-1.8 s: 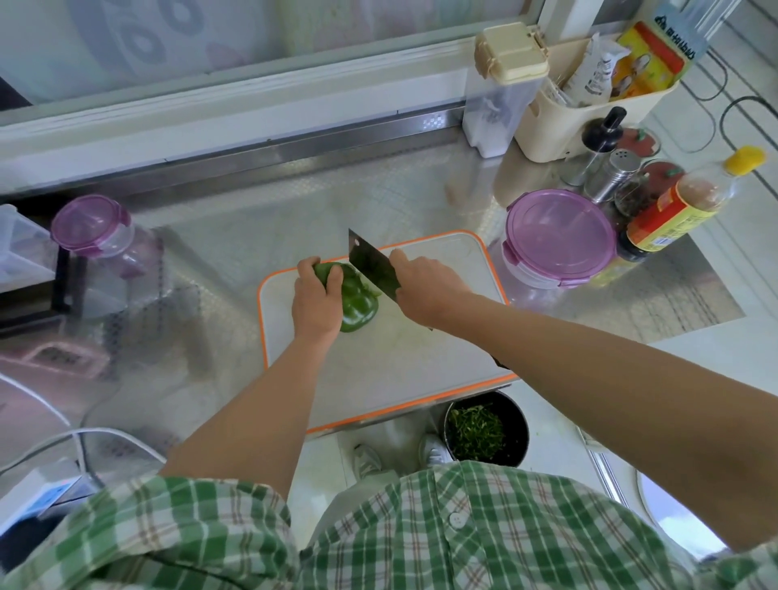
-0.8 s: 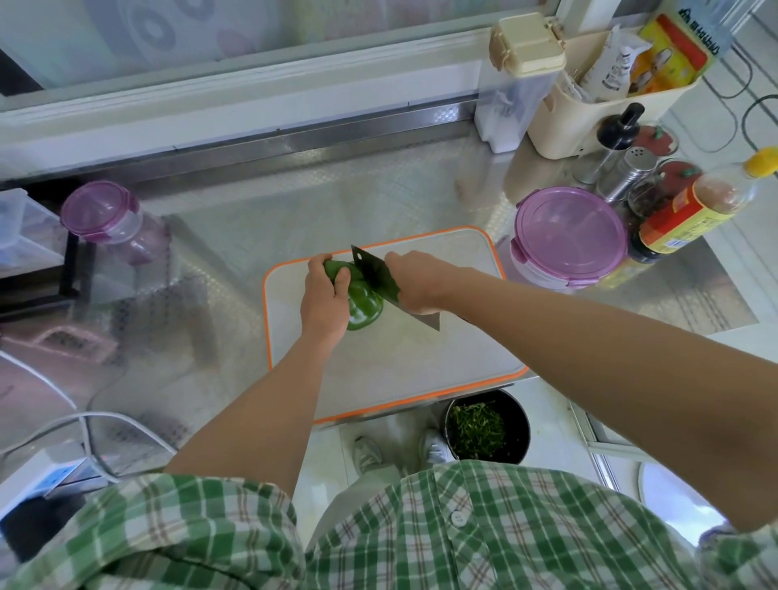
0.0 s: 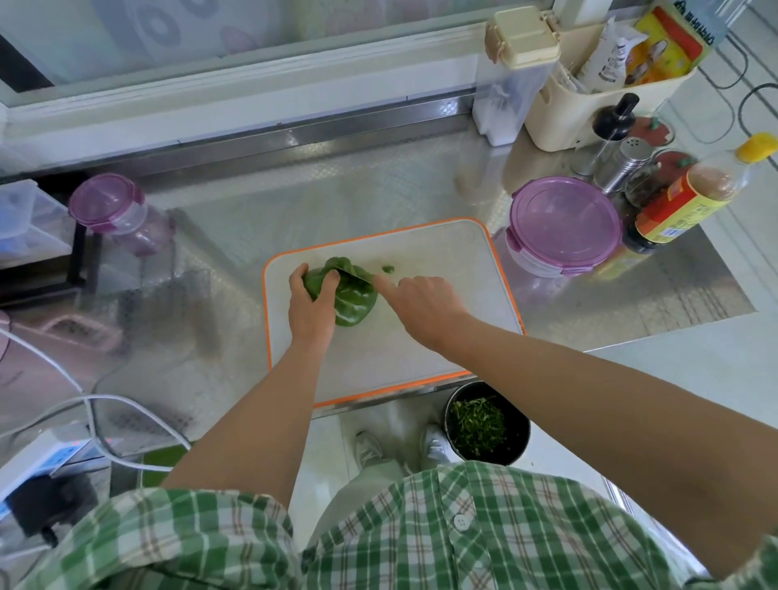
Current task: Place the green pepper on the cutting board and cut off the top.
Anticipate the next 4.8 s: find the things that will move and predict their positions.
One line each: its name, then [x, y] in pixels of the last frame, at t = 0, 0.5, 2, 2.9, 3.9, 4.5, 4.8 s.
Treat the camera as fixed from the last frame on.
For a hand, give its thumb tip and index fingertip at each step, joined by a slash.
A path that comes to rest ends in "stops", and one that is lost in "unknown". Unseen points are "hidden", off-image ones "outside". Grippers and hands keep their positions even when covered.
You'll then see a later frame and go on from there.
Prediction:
green bell pepper: [344, 291] [332, 279] [343, 283] [349, 281] [358, 275] stops
cleaver with black handle: [371, 281] [379, 276] [390, 278] [377, 277] stops
left hand: [336, 269]/[311, 263] [346, 281]/[300, 258] [346, 296]/[319, 269] [350, 290]/[328, 260] [356, 275]/[338, 255] stops
right hand: [411, 293]/[375, 265] [397, 279]/[389, 258] [368, 285]/[385, 275] [392, 277]/[384, 259] [397, 275]/[388, 258] [394, 274]/[388, 257] [396, 281]/[390, 260]

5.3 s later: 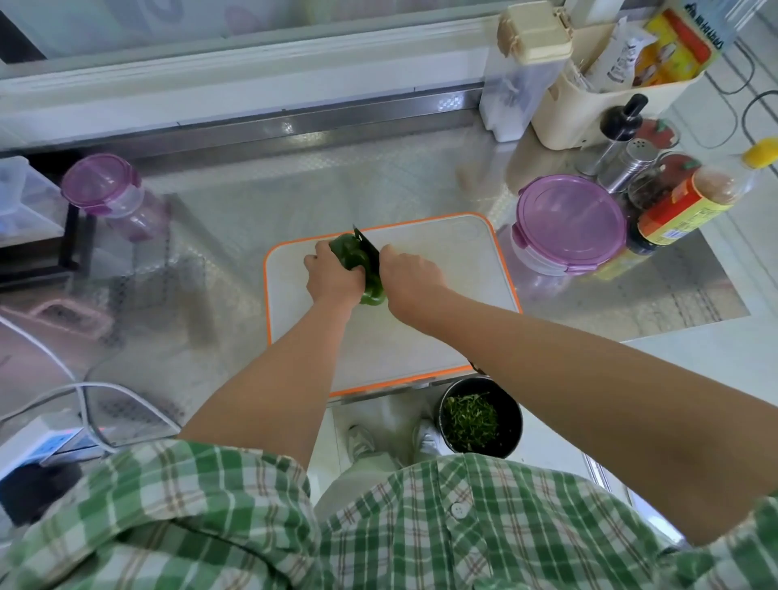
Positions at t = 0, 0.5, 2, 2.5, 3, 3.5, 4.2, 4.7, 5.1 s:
cleaver with black handle: [374, 259] [368, 255] [387, 273] [399, 271] [395, 262] [393, 267] [382, 263] [388, 263] [417, 257]
left hand: [356, 267]/[333, 249] [358, 264]/[336, 248] [361, 274]/[337, 246] [352, 281]/[332, 249] [336, 272]/[321, 255] [334, 257]/[320, 241] [373, 268]/[331, 240] [370, 264]/[325, 239] [368, 274]/[325, 243]
right hand: [402, 280]/[392, 264] [393, 276]/[387, 256] [400, 281]/[398, 263] [403, 268]/[408, 267] [412, 262]/[407, 246] [412, 271]/[408, 254] [413, 276]/[400, 257] [408, 268]/[402, 252] [417, 260]/[425, 245]

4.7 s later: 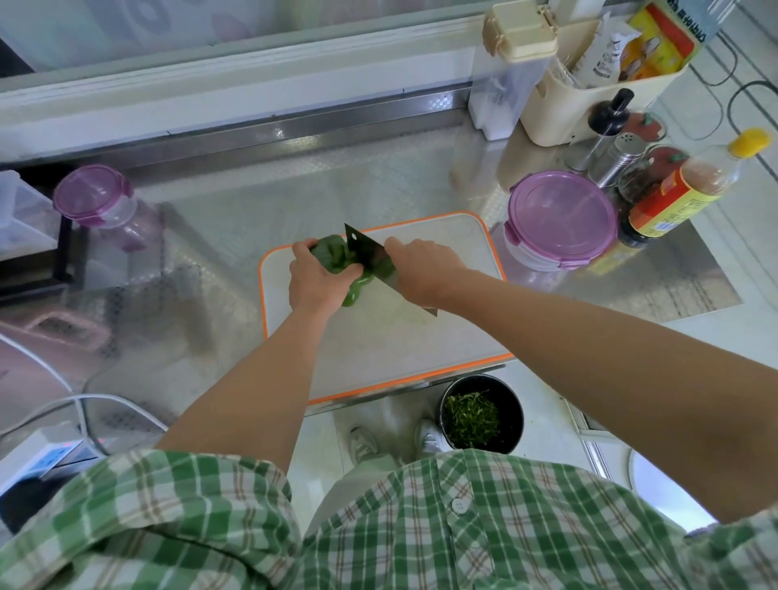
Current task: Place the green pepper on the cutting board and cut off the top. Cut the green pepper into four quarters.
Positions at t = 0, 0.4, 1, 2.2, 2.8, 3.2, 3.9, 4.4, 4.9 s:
green bell pepper: [340, 265] [340, 270] [342, 268] [321, 276] [312, 298] [302, 302] stops
cleaver with black handle: [383, 265] [412, 258] [403, 277] [407, 279] [407, 279] [407, 279] [401, 274] [456, 249] [447, 247]
pale green pepper stem piece: hidden hidden hidden [394, 269] [417, 256] [450, 271] [417, 289] [465, 262] [461, 264]
left hand: [364, 266]/[319, 243] [362, 276]/[319, 247] [363, 286]/[325, 243] [329, 279]/[293, 261] [290, 273]/[284, 253] [401, 275]/[404, 269] [372, 278]/[384, 267] [378, 266]/[381, 256] [405, 269]/[404, 265]
right hand: [402, 270]/[396, 253] [411, 260]/[419, 246] [405, 279]/[424, 265] [401, 268]/[398, 271] [416, 257]/[419, 268] [446, 270]/[449, 276] [416, 289]/[421, 295] [466, 254]/[466, 261] [454, 265]/[458, 265]

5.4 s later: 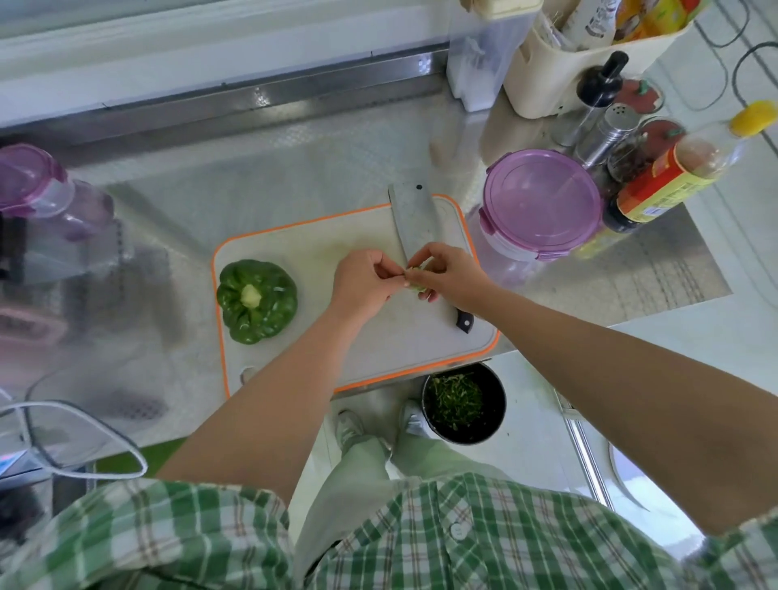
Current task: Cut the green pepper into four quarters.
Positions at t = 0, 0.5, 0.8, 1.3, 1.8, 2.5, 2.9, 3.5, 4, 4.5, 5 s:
green bell pepper: [257, 300] [257, 300] [257, 300] [257, 300] [254, 295] [305, 247] [327, 280] [329, 279] [324, 262] [320, 265] [320, 259]
cleaver with black handle: [421, 234] [421, 234] [421, 234] [421, 234] [421, 234] [421, 234] [421, 234] [421, 241] [332, 213] [326, 245] [314, 225]
pale green pepper stem piece: [413, 279] [456, 367] [491, 423] hidden hidden hidden hidden hidden hidden hidden hidden
left hand: [407, 284]/[399, 280] [418, 348]/[420, 351] [431, 390]/[437, 394] [419, 387]/[428, 398] [239, 326]/[225, 313] [285, 278]/[262, 243] [301, 277]/[286, 261] [305, 280]/[302, 288] [305, 255]/[296, 270] [302, 257]/[299, 273] [300, 247]/[297, 265]
right hand: [408, 274]/[412, 271] [456, 355]/[455, 357] [499, 414]/[496, 414] [495, 383]/[485, 388] [387, 299]/[385, 292] [303, 213]/[329, 217] [332, 301]/[340, 248] [440, 280]/[450, 255] [362, 224]/[375, 240] [355, 251]/[357, 257] [344, 249]/[341, 247]

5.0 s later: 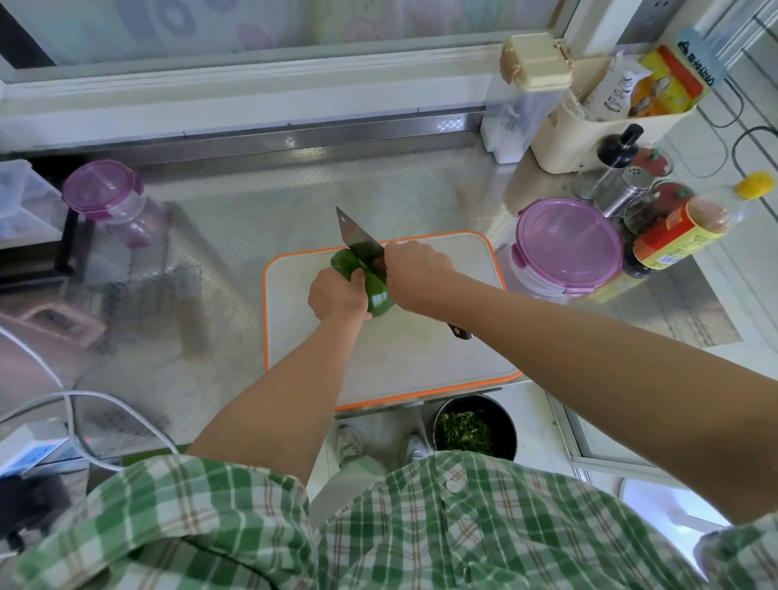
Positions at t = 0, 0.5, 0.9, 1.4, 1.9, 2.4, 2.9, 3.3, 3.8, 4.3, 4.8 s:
green bell pepper: [363, 280] [367, 276] [368, 277] [368, 278] [364, 278] [364, 280] [355, 289] [336, 304] [334, 308] [346, 314] [347, 303]
cleaver with black handle: [370, 247] [374, 247] [374, 250] [373, 264] [368, 271] [367, 275] [367, 277] [368, 280] [373, 280] [378, 270] [365, 267]
left hand: [350, 267]/[345, 283] [356, 268]/[345, 280] [357, 271]/[345, 281] [351, 271]/[343, 284] [345, 274]/[342, 289] [344, 281]/[338, 297] [341, 301]/[342, 305] [327, 310]/[329, 313] [318, 298]/[309, 290] [322, 317]/[322, 295] [327, 305]/[319, 286]
right hand: [401, 268]/[395, 267] [414, 277]/[410, 279] [411, 283]/[400, 281] [412, 295]/[402, 287] [410, 309]/[398, 296] [405, 310]/[396, 299] [403, 309]/[396, 302] [402, 311]/[399, 303] [400, 301]/[406, 308] [402, 292]/[412, 297] [393, 284]/[403, 292]

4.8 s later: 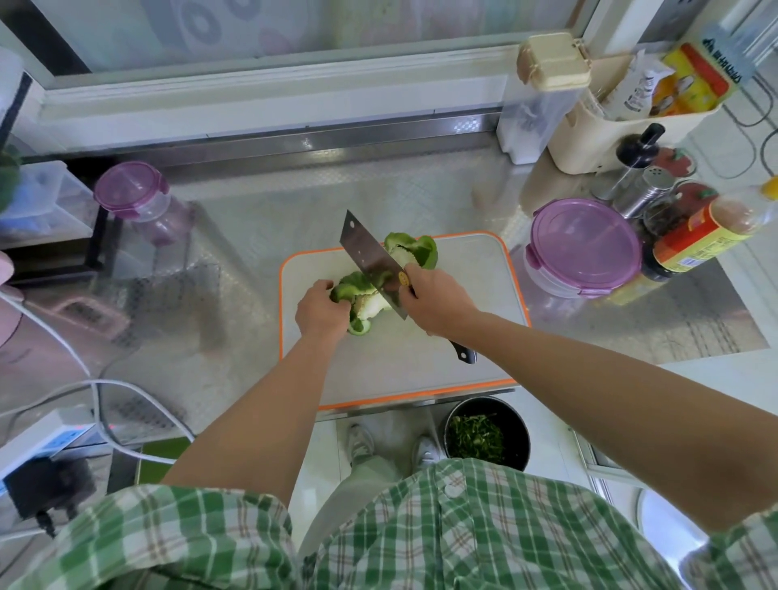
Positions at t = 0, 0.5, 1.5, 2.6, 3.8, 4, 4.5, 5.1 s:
green bell pepper: [360, 300] [360, 286] [362, 288] [358, 287] [328, 295] [338, 298] [312, 290] [312, 290]
cleaver with black handle: [378, 265] [377, 259] [364, 259] [357, 269] [378, 218] [436, 202] [454, 202] [453, 208]
green pepper half: [412, 252] [412, 252] [412, 252] [412, 252] [412, 252] [412, 252] [420, 235] [445, 244]
left hand: [340, 302]/[333, 284] [366, 303]/[348, 278] [357, 291]/[343, 283] [351, 287]/[338, 280] [309, 273]/[302, 285] [324, 254]/[308, 251] [399, 243]/[407, 225] [438, 263]/[421, 247]
right hand: [405, 282]/[415, 290] [403, 282]/[413, 286] [397, 296]/[394, 295] [394, 303]/[389, 302] [399, 247]/[408, 253] [426, 231]/[444, 235] [452, 247]/[464, 242] [466, 259]/[472, 249]

